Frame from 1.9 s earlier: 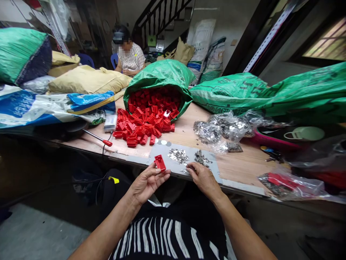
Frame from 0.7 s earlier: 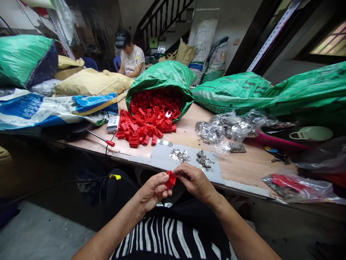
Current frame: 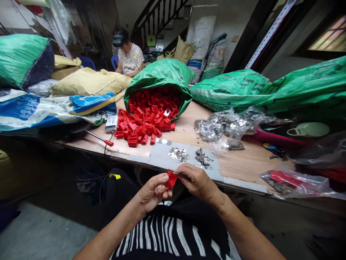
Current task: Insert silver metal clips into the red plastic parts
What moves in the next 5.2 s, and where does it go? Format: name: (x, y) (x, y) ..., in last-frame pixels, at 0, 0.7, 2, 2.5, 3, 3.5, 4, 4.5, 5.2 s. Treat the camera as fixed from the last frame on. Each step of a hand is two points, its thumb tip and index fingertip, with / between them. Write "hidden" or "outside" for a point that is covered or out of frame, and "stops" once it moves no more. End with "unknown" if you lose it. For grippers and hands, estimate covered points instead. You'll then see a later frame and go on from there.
red plastic part: (171, 180) (172, 181) (173, 182) (172, 183) (172, 184) (174, 187) (168, 178) (167, 177) (166, 175)
small yellow-handled screwdriver: hidden (179, 173) (183, 178) (183, 179) (183, 181) (183, 182) hidden hidden hidden
left hand: (168, 176)/(172, 179) (171, 177)/(175, 180) (177, 189)/(178, 179) (177, 187)/(179, 179) (176, 190)/(176, 181) (177, 194)/(177, 183) (171, 183)/(170, 172) (170, 180)/(169, 172) (168, 178)/(166, 168)
right hand: (179, 175)/(174, 176) (178, 173)/(178, 175) (176, 180)/(176, 177) (175, 181)/(176, 179) (176, 184)/(175, 178) (177, 188)/(178, 181) (186, 163)/(186, 163) stops

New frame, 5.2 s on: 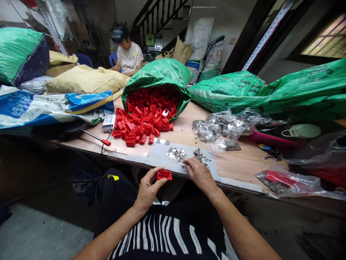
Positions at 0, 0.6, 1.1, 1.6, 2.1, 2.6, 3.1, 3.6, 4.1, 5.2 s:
red plastic part: (164, 175) (164, 175) (164, 174) (166, 175) (165, 174) (167, 172) (168, 173) (168, 172) (168, 172) (163, 163)
small yellow-handled screwdriver: hidden hidden (179, 166) (178, 171) (173, 180) (175, 180) (177, 179) (176, 177) (177, 178) (174, 168)
small silver metal clip: hidden (182, 167) (175, 170) (172, 175) (169, 178) (170, 178) hidden hidden hidden (166, 164)
left hand: (166, 178)/(164, 168) (166, 180)/(165, 165) (165, 176)/(163, 162) (169, 180)/(167, 166) (168, 176)/(166, 165) (170, 173)/(166, 158) (171, 172)/(170, 159) (170, 170)/(168, 159) (169, 170)/(169, 161) (167, 168)/(168, 160)
right hand: (185, 165)/(182, 164) (184, 166)/(185, 166) (175, 169)/(175, 171) (171, 173)/(175, 174) (172, 184)/(168, 178) (172, 182)/(168, 179) (172, 182)/(171, 179) (173, 179)/(172, 179) (174, 180)/(173, 180) (174, 168)/(170, 167)

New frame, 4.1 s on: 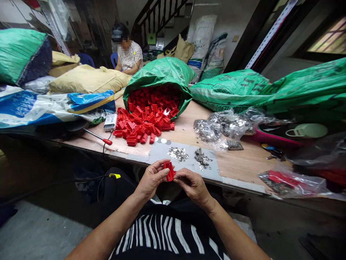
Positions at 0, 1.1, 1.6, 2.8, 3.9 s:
red plastic part: (169, 171) (164, 162) (165, 162) (163, 170) (162, 180)
small yellow-handled screwdriver: (178, 178) (175, 168) (174, 168) (173, 172) hidden
small silver metal clip: hidden (168, 164) (168, 163) (170, 171) hidden
left hand: (170, 169)/(170, 160) (168, 167)/(169, 160) (168, 167)/(171, 159) (161, 163)/(160, 168) (161, 174)/(160, 176)
right hand: (175, 179)/(174, 179) (175, 168)/(171, 166) (174, 168)/(170, 167) (171, 175)/(166, 165) (175, 167)/(169, 164)

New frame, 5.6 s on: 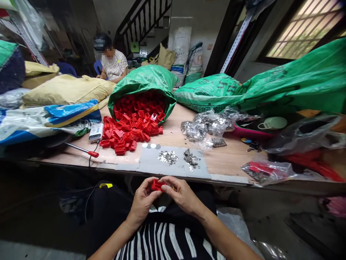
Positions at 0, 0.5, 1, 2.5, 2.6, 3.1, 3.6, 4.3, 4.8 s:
red plastic part: (157, 186) (161, 183) (160, 184) (161, 190) (161, 191) (162, 192) (162, 188) stops
small yellow-handled screwdriver: hidden hidden (181, 173) (169, 180) (170, 179) (173, 181) (174, 176) stops
left hand: (161, 191)/(158, 180) (164, 191)/(159, 180) (156, 178)/(159, 171) (158, 181)/(162, 181) (157, 180)/(161, 181) (160, 181)/(163, 183) (161, 179)/(163, 179) (159, 177)/(160, 180) (159, 176)/(161, 179)
right hand: (163, 185)/(160, 185) (192, 171)/(192, 171) (179, 174)/(178, 174) (171, 180)/(166, 180) (171, 180)/(169, 180) (167, 184)/(172, 185) (168, 180)/(171, 183) (167, 181)/(171, 186) (169, 179)/(173, 184)

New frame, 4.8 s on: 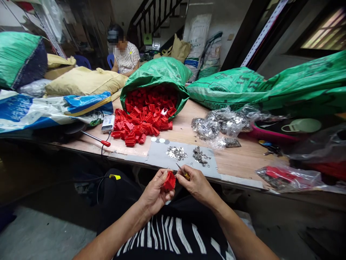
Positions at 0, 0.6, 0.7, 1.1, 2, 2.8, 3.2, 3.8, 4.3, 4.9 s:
red plastic part: (169, 181) (169, 182) (169, 182) (171, 185) (172, 177) (172, 181) (172, 183) (163, 172) stops
left hand: (168, 171)/(169, 173) (168, 172)/(170, 174) (168, 172)/(170, 174) (170, 173)/(173, 176) (176, 184)/(175, 172) (174, 186)/(174, 177) (174, 190)/(174, 180) (164, 175)/(163, 163) (165, 176)/(161, 169) (165, 176)/(161, 169)
right hand: (178, 174)/(181, 180) (176, 177)/(180, 181) (177, 175)/(181, 178) (174, 179)/(180, 179) (175, 175)/(181, 175) (175, 181)/(176, 177) (176, 184)/(176, 178) (188, 162)/(186, 161) (182, 160)/(181, 160) (187, 162)/(186, 163)

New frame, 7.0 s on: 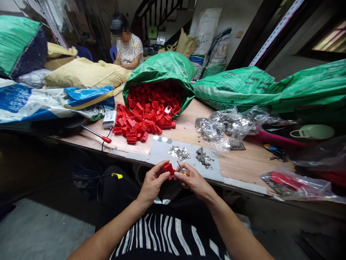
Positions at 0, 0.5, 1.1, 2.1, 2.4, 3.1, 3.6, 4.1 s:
red plastic part: (169, 171) (171, 172) (161, 161) (162, 161) (162, 161) (164, 166) (164, 170) (167, 181)
small yellow-handled screwdriver: (182, 170) (181, 173) (176, 163) (169, 166) (168, 167) (175, 169) hidden hidden
small silver metal clip: (174, 173) hidden hidden (165, 162) (164, 163) (170, 167) hidden hidden
left hand: (170, 172)/(169, 161) (174, 176)/(172, 164) (165, 165)/(165, 158) (167, 166)/(168, 158) (166, 166)/(167, 157) (163, 160)/(161, 164) (160, 162)/(166, 164) (166, 173)/(163, 179)
right hand: (175, 171)/(178, 172) (173, 175)/(178, 175) (177, 165)/(173, 162) (172, 167)/(168, 168) (170, 167)/(167, 168) (176, 169)/(171, 162) (172, 172)/(165, 163) (176, 170)/(169, 170)

